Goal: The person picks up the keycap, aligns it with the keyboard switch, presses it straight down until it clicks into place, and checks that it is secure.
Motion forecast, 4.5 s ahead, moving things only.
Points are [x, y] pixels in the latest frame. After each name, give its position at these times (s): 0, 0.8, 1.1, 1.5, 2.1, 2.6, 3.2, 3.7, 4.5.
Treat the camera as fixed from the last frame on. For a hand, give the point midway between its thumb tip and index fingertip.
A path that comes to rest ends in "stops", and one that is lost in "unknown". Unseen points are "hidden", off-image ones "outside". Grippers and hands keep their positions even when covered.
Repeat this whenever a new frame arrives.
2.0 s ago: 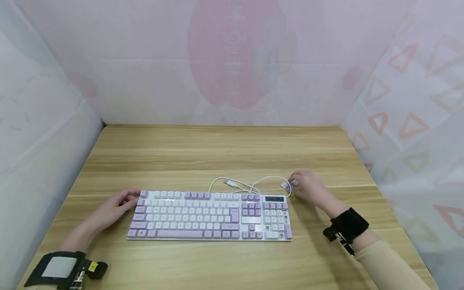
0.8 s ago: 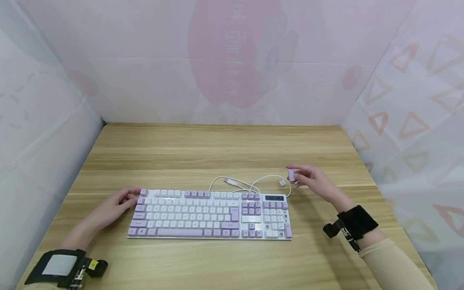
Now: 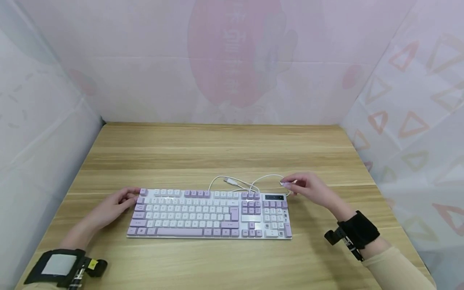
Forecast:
long purple keycap: [287, 184] [293, 198] [291, 206] [288, 211] [286, 214] stops
right hand: [277, 186] [283, 202] [281, 209] [279, 213] [279, 217] [279, 218] [281, 221] [282, 197] [276, 184]

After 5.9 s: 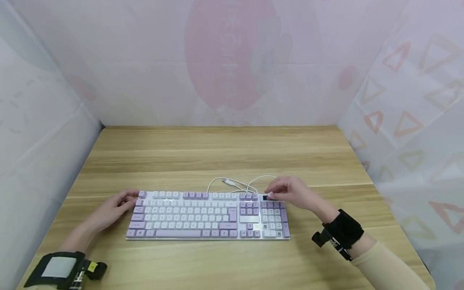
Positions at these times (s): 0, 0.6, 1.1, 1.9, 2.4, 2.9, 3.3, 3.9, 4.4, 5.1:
small white keycap: [270, 195] [267, 222] [264, 224] stops
right hand: [262, 194] [260, 224] [258, 226] [258, 228] [259, 230] [263, 233] [264, 229] [288, 179] [286, 183] [282, 178]

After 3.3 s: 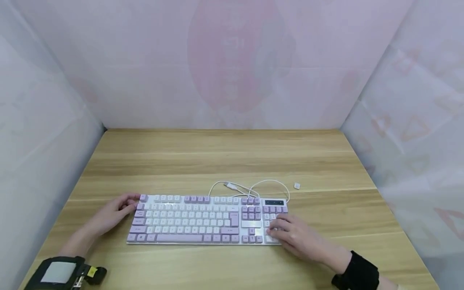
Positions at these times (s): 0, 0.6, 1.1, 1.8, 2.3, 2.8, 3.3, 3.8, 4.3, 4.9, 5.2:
small white keycap: [297, 186] [297, 186] [297, 186] [293, 181] [287, 199] [285, 205] [283, 225] [282, 236] stops
right hand: [266, 234] [291, 182] [289, 186] [284, 182] [279, 199] [275, 208] [275, 228] [274, 239] [275, 241] stops

